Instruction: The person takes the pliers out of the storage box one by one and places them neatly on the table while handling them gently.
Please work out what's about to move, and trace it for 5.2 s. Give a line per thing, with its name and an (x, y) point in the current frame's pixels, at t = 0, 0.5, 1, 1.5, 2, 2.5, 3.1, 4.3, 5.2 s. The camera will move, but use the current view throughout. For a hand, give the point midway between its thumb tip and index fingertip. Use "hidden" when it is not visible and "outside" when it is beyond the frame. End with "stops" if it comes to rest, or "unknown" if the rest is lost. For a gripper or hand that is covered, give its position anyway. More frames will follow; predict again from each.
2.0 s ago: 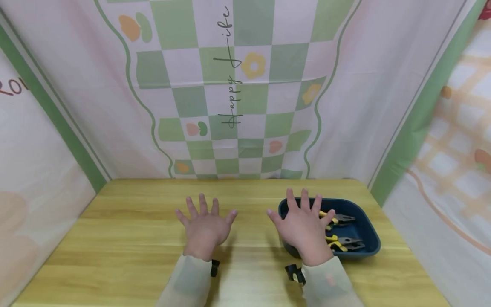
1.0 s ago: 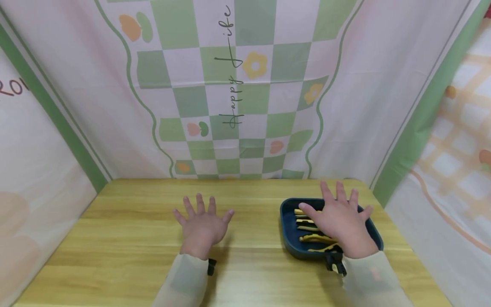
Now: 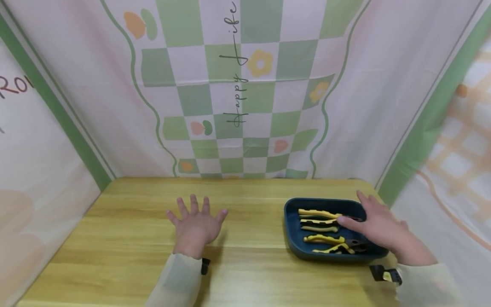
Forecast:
dark blue plastic storage box: (335, 229) (335, 229) (334, 230) (333, 229) (327, 228) (310, 223) (298, 219) (292, 216) (292, 216)
yellow and black needle-nose pliers: (336, 243) (336, 243) (336, 243) (336, 243) (330, 240) (315, 235) (304, 230) (297, 228) (297, 228)
yellow and black combination pliers: (328, 217) (328, 217) (328, 217) (328, 217) (324, 216) (311, 212) (302, 208) (295, 207) (295, 207)
right hand: (361, 203) (381, 217) (380, 228) (381, 231) (374, 229) (354, 224) (342, 220) (333, 219) (333, 218)

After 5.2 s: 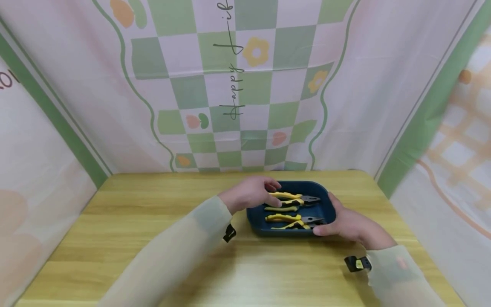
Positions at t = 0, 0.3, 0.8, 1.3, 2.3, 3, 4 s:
yellow and black needle-nose pliers: (297, 220) (297, 220) (297, 220) (297, 220) (297, 221) (296, 221) (296, 205)
left hand: (293, 197) (297, 202) (296, 215) (299, 224) (295, 221) (295, 221) (292, 214)

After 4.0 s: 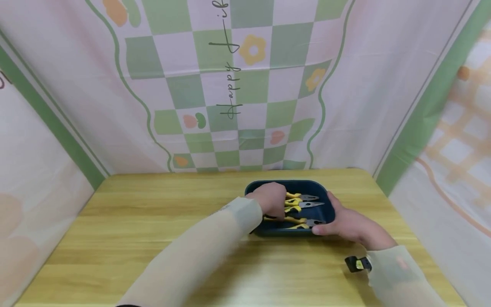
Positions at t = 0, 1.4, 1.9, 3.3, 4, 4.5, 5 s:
yellow and black needle-nose pliers: (295, 205) (248, 174) (220, 180) (142, 213) (129, 230) (120, 239) (121, 239)
left hand: (291, 213) (254, 184) (227, 190) (145, 225) (132, 243) (123, 251) (127, 251)

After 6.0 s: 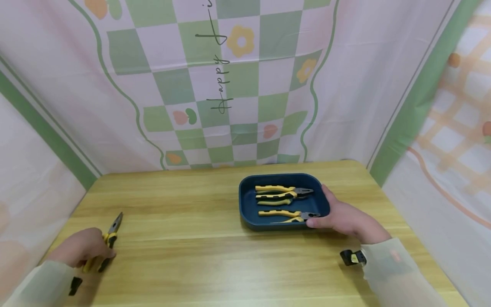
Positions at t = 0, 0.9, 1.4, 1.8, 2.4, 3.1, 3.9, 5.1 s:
left hand: (119, 252) (124, 233) (147, 203) (167, 194) (196, 190) (238, 174) (275, 170) (286, 192)

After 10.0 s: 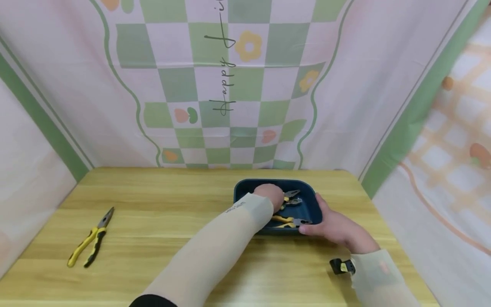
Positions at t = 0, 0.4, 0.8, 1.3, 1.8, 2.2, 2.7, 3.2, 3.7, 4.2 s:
yellow and black combination pliers: (285, 198) (286, 198) (284, 197) (282, 192) (280, 186) (256, 183) (226, 188) (197, 201) (178, 212) (160, 224)
left hand: (287, 205) (287, 204) (283, 204) (281, 201) (277, 191) (254, 191) (226, 201) (202, 213) (186, 225) (169, 236)

